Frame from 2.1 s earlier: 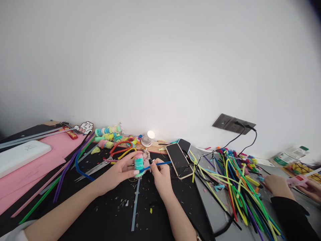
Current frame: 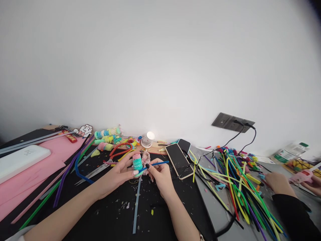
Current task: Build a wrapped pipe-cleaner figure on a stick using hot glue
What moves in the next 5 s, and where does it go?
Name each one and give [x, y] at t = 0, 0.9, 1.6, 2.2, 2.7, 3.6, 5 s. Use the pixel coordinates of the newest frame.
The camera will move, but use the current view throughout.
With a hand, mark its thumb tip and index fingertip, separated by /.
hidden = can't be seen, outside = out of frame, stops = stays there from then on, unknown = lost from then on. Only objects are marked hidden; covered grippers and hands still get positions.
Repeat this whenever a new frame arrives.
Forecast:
pink and green wrapped pipe-cleaner figure: [138, 164] [139, 165] [133, 158] [130, 153] [129, 152] [131, 153] [132, 155]
blue pipe cleaner: [151, 165] [153, 166] [145, 175] [144, 170] [142, 169] [142, 173] [143, 176]
pink hot glue gun: [146, 160] [146, 160] [146, 160] [147, 164] [158, 159] [154, 162] [156, 160]
left hand: [139, 167]/[140, 149] [140, 170]/[141, 154] [135, 162]/[136, 149] [130, 158]/[130, 146] [128, 157]/[130, 146] [128, 158]/[133, 148] [130, 159]/[135, 150]
right hand: [147, 164]/[149, 167] [147, 165]/[148, 169] [144, 171]/[142, 175] [154, 173]/[152, 162] [152, 164]/[151, 155] [149, 167]/[147, 158] [151, 163]/[149, 162]

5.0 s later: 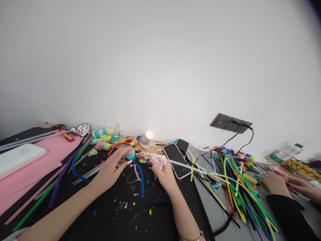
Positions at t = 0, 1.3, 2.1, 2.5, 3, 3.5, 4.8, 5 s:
pink and green wrapped pipe-cleaner figure: [130, 155] [130, 155] [125, 148] [135, 160] [139, 166] [136, 166] [135, 164] [135, 163]
blue pipe cleaner: [141, 175] [141, 175] [139, 164] [150, 172] [151, 166] [148, 168] [145, 168] [145, 168]
pink hot glue gun: [155, 159] [155, 159] [148, 163] [149, 159] stops
left hand: [129, 159]/[134, 150] [129, 160]/[134, 150] [125, 154]/[123, 142] [134, 165]/[138, 154] [137, 171]/[141, 158] [139, 181]/[139, 153] [139, 172]/[137, 149] [139, 171]/[137, 149]
right hand: [150, 163]/[148, 162] [150, 163]/[147, 155] [150, 171]/[150, 158] [145, 168]/[144, 175] [148, 163]/[146, 173] [145, 166]/[146, 172] [143, 166]/[146, 169] [143, 165]/[147, 169]

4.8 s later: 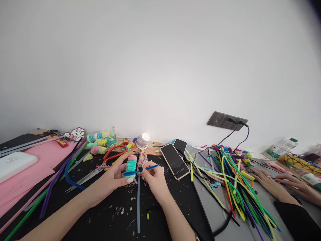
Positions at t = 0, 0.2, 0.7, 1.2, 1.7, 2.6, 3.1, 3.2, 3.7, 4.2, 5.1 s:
pink and green wrapped pipe-cleaner figure: [131, 167] [131, 166] [131, 165] [131, 164] [129, 166] [127, 168] [126, 167] [124, 162] [121, 159] stops
blue pipe cleaner: [141, 171] [142, 170] [142, 170] [141, 170] [141, 172] [141, 173] [136, 179] [136, 176] [118, 160] [118, 165] [117, 168]
pink hot glue gun: [143, 161] [143, 161] [143, 161] [143, 161] [143, 161] [143, 161] [143, 161] [143, 161] [144, 166] [150, 162] [148, 165]
left hand: [135, 175]/[133, 151] [135, 174]/[133, 151] [135, 172]/[131, 150] [133, 171]/[132, 152] [131, 170]/[130, 155] [131, 172]/[127, 162] [130, 169]/[127, 161] [129, 166]/[126, 157] [120, 159]/[121, 145] [120, 158]/[120, 144] [122, 160]/[123, 147]
right hand: [139, 169]/[143, 172] [139, 168]/[143, 172] [140, 168]/[143, 172] [140, 169]/[143, 172] [138, 171]/[140, 175] [138, 172]/[139, 176] [133, 179]/[132, 186] [135, 180]/[131, 181] [151, 175]/[150, 162] [144, 167]/[144, 161] [142, 170]/[144, 174]

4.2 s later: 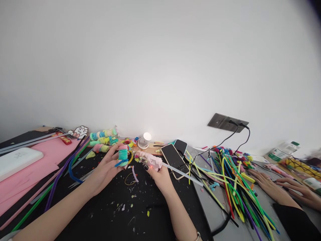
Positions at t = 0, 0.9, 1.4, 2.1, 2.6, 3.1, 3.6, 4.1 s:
pink and green wrapped pipe-cleaner figure: [123, 156] [124, 156] [123, 156] [123, 156] [120, 155] [127, 159] [131, 166] [130, 165]
blue pipe cleaner: [120, 163] [119, 166] [116, 166] [112, 167] [117, 162] [131, 172] [140, 173] [136, 170]
pink hot glue gun: [151, 161] [150, 163] [150, 163] [150, 163] [150, 162] [144, 164] [142, 161] [142, 161]
left hand: [122, 156]/[122, 142] [124, 158]/[125, 145] [121, 157]/[124, 144] [121, 156]/[125, 145] [120, 154]/[122, 143] [129, 164]/[131, 150] [133, 170]/[136, 156] [129, 170]/[132, 150]
right hand: [145, 166]/[145, 160] [143, 168]/[145, 172] [144, 167]/[146, 172] [144, 167]/[145, 174] [146, 167]/[146, 166] [140, 176]/[143, 165] [145, 174]/[145, 177] [143, 168]/[142, 173]

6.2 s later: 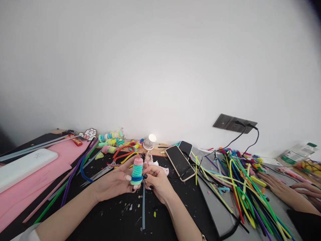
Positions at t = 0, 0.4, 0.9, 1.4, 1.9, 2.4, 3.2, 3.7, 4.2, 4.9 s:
pink and green wrapped pipe-cleaner figure: [137, 171] [137, 173] [137, 173] [137, 174] [142, 168] [147, 163] stops
blue pipe cleaner: [137, 179] [136, 180] [137, 181] [136, 181] [140, 174] [146, 168] stops
left hand: [131, 178]/[141, 158] [131, 179]/[140, 158] [130, 181]/[141, 159] [133, 181]/[145, 157] [134, 166]/[143, 158] [131, 155]/[131, 151] [129, 152]/[126, 161] [133, 157]/[129, 155] [128, 151]/[124, 161] [131, 153]/[130, 157]
right hand: [143, 175]/[143, 175] [143, 176]/[142, 175] [145, 179]/[135, 182] [143, 182]/[136, 188] [146, 174]/[143, 179] [149, 170]/[150, 176] [150, 170]/[151, 175] [149, 170]/[149, 175] stops

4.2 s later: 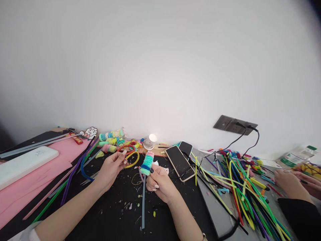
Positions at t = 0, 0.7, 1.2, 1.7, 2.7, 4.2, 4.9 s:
left hand: [129, 151]/[125, 161] [131, 153]/[130, 157] [135, 157]/[127, 163] [135, 157]/[126, 155] [135, 159]/[133, 159] [133, 159]/[131, 155] [134, 158]/[134, 155]

